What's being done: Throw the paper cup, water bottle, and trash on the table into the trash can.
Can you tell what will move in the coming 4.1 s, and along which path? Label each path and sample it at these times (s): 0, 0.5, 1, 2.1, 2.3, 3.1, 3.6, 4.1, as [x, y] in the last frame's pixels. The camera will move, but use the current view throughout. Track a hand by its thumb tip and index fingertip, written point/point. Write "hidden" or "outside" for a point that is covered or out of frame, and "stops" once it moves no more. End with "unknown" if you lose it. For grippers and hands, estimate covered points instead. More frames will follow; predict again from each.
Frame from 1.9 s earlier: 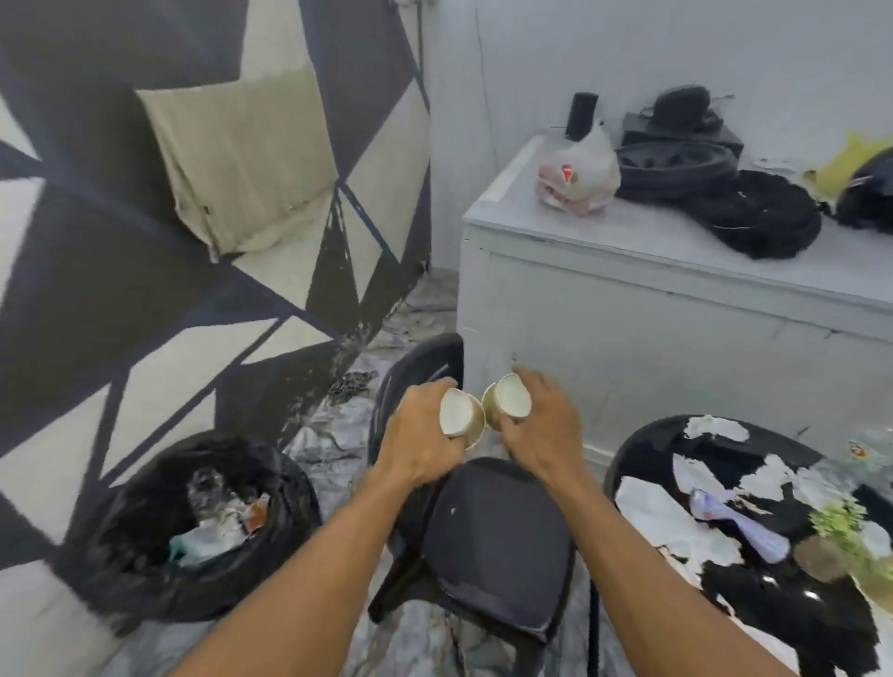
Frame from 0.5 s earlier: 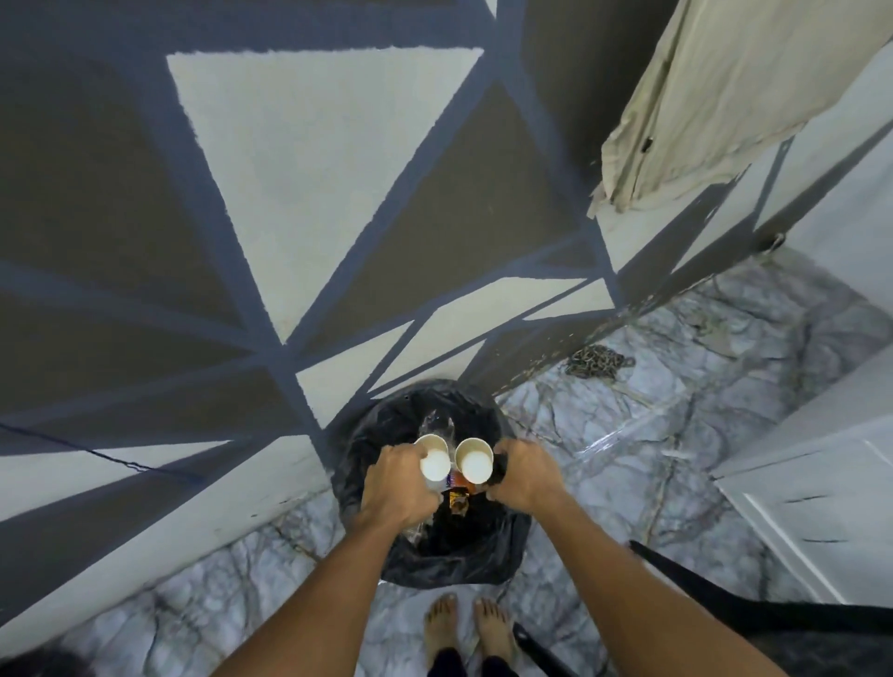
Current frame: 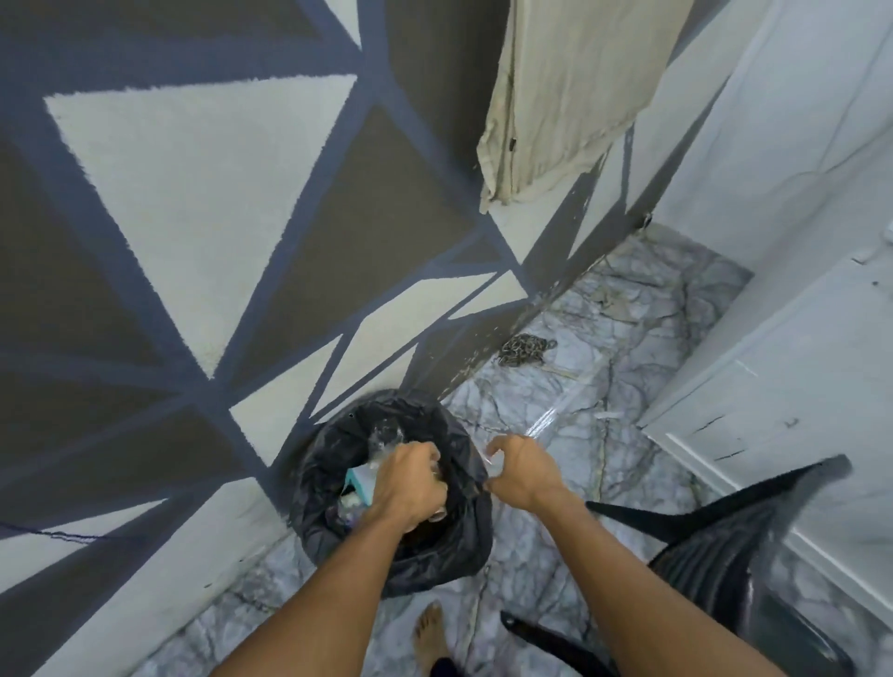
brown paper cup: outside outside outside outside outside outside [515, 523] [453, 473]
clear plastic water bottle: outside outside outside outside outside outside [421, 538] [386, 487]
left hand: [439, 483]/[441, 463] [869, 564]/[863, 508] outside outside outside outside [520, 640]/[485, 609] [424, 501]/[392, 472]
right hand: [487, 480]/[488, 458] outside outside outside outside outside [574, 621]/[567, 522] [471, 504]/[466, 446]

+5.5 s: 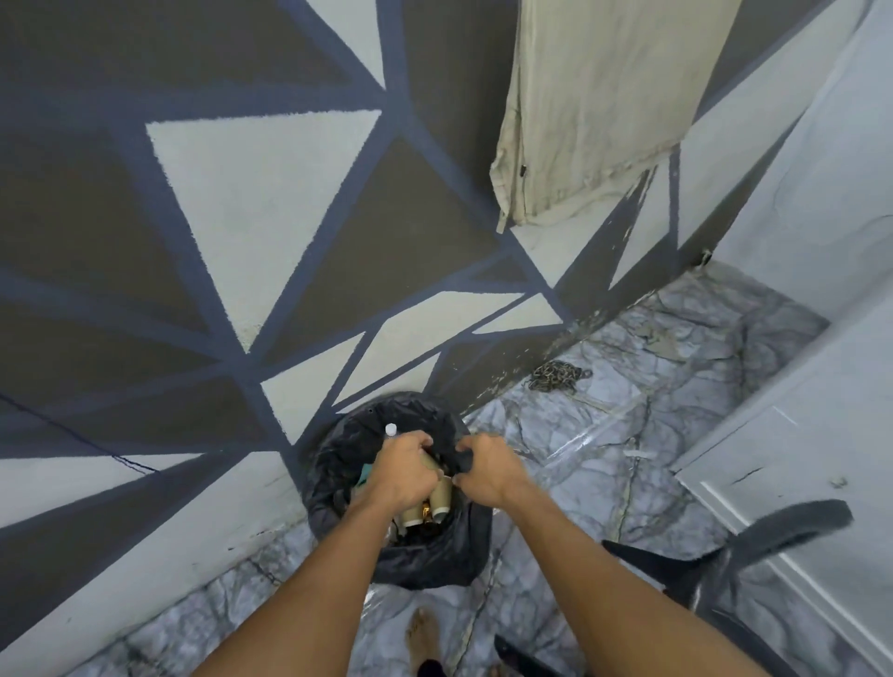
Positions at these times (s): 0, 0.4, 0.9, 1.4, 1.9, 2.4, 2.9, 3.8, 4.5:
purple wrapper: outside outside outside outside outside outside [745, 598] [403, 435] [399, 486]
left hand: [437, 475]/[434, 444] [590, 504]/[585, 456] outside outside outside outside [703, 639]/[694, 622] [381, 462]/[383, 460] [420, 425]/[418, 425]
right hand: [460, 477]/[458, 455] [607, 497]/[613, 453] outside unknown

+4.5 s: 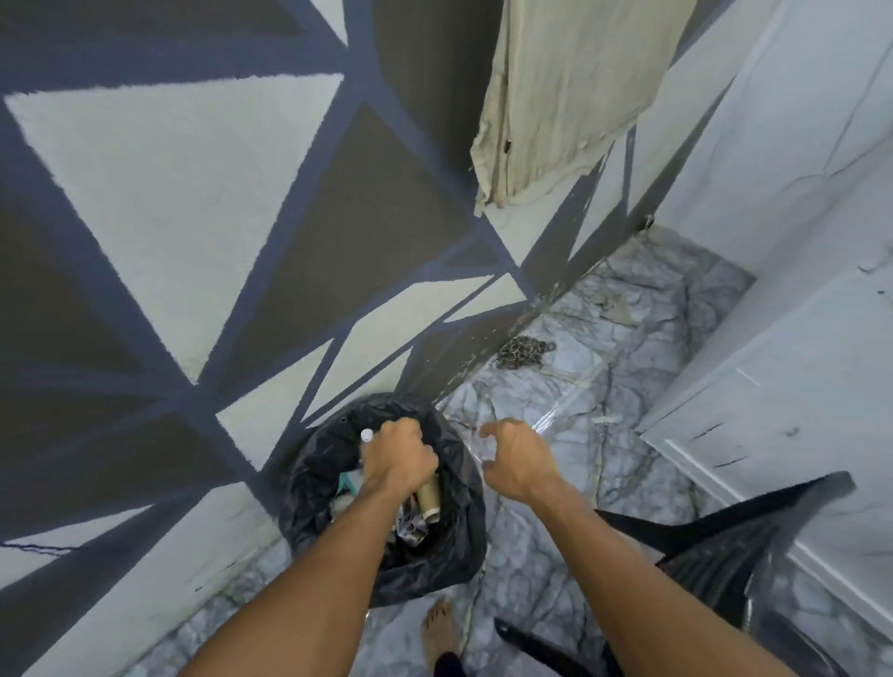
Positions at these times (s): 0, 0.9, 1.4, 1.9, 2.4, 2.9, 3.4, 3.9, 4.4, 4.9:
bunch of white tissue scraps: outside outside outside outside outside outside outside outside [412, 609] [380, 476]
bunch of white tissue scraps: outside outside outside outside outside outside outside outside [496, 612] [416, 475]
left hand: [424, 450]/[421, 449] outside outside outside outside outside outside outside [397, 614]/[395, 590] [373, 493]/[382, 484]
right hand: [484, 460]/[483, 435] outside outside outside outside outside outside outside [500, 572]/[482, 566] [418, 458]/[410, 450]

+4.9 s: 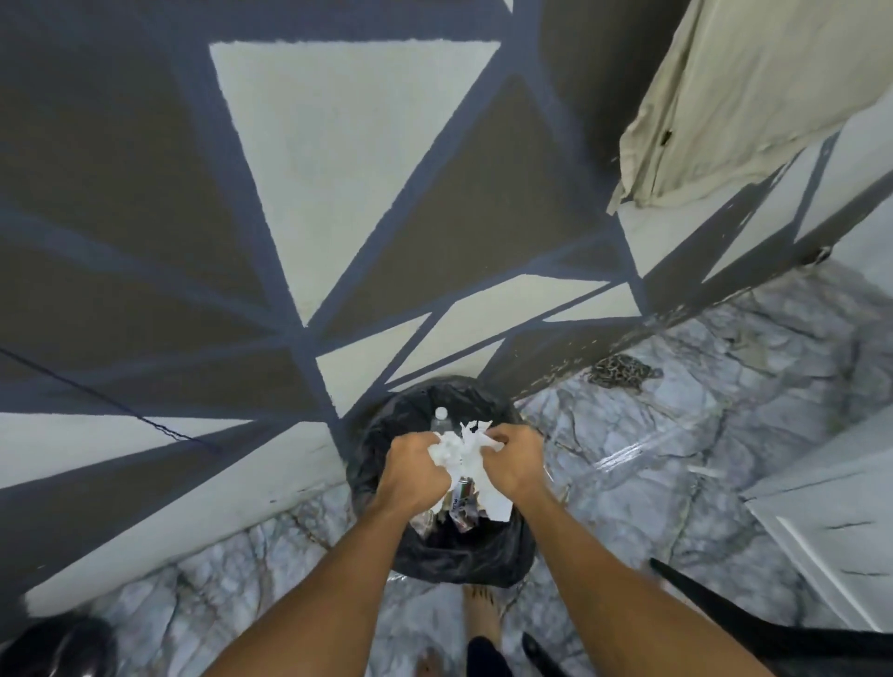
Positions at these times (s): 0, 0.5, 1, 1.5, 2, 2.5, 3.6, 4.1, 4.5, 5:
bunch of white tissue scraps: [448, 458] [455, 457] [450, 472] [448, 529] hidden hidden hidden hidden hidden hidden
bunch of white tissue scraps: [483, 468] [475, 460] [468, 486] [469, 513] hidden hidden hidden hidden hidden hidden
left hand: [438, 472]/[447, 466] [444, 471]/[449, 462] [453, 512]/[451, 493] [447, 502]/[448, 503] outside unknown
right hand: [488, 452]/[482, 442] [480, 462]/[480, 453] [478, 498]/[481, 482] [500, 530]/[499, 512] outside unknown

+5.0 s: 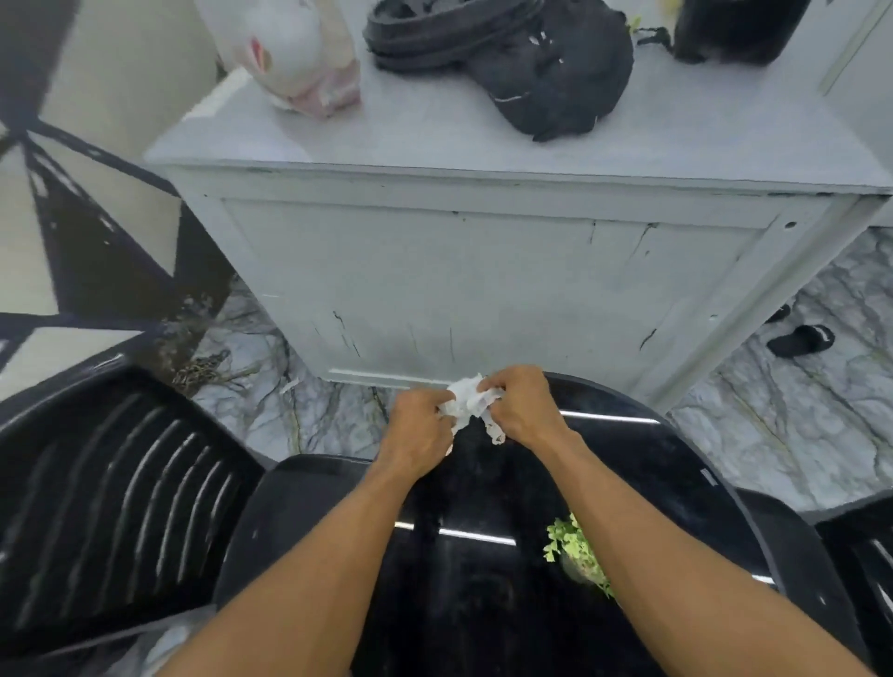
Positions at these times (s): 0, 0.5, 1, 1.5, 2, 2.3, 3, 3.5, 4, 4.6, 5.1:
wad of white tissue pieces: [472, 405] outside outside outside outside outside outside stops
left hand: [446, 419]/[450, 415] outside outside outside outside outside outside unknown
right hand: [498, 413]/[487, 397] outside outside outside outside outside outside unknown

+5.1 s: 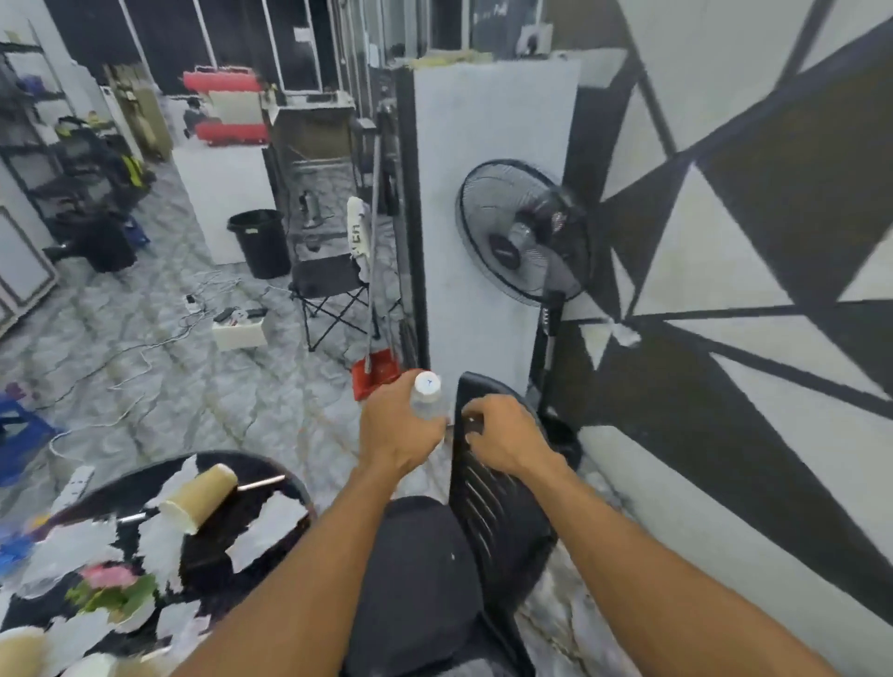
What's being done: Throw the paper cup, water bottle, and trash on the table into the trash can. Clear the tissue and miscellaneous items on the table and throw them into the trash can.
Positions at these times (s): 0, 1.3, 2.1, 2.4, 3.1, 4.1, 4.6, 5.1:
clear plastic water bottle: [427, 399] outside outside outside hidden hidden hidden hidden
brown paper cup: [112, 667] [112, 667] [112, 667] [112, 667] [112, 667] [121, 634] [119, 627] [130, 639]
brown paper cup: [198, 498] [198, 498] [198, 498] [198, 498] [198, 498] [190, 496] [189, 524] [199, 566]
left hand: [448, 417]/[437, 387] outside outside [853, 639]/[856, 603] [262, 579]/[257, 549] [126, 630]/[108, 614] [126, 619]/[103, 604] [139, 638]/[115, 613]
right hand: [471, 436]/[465, 425] outside outside [891, 664]/[862, 632] [289, 562]/[276, 539] [208, 527]/[169, 496] [211, 529]/[183, 504] [219, 580]/[191, 549]

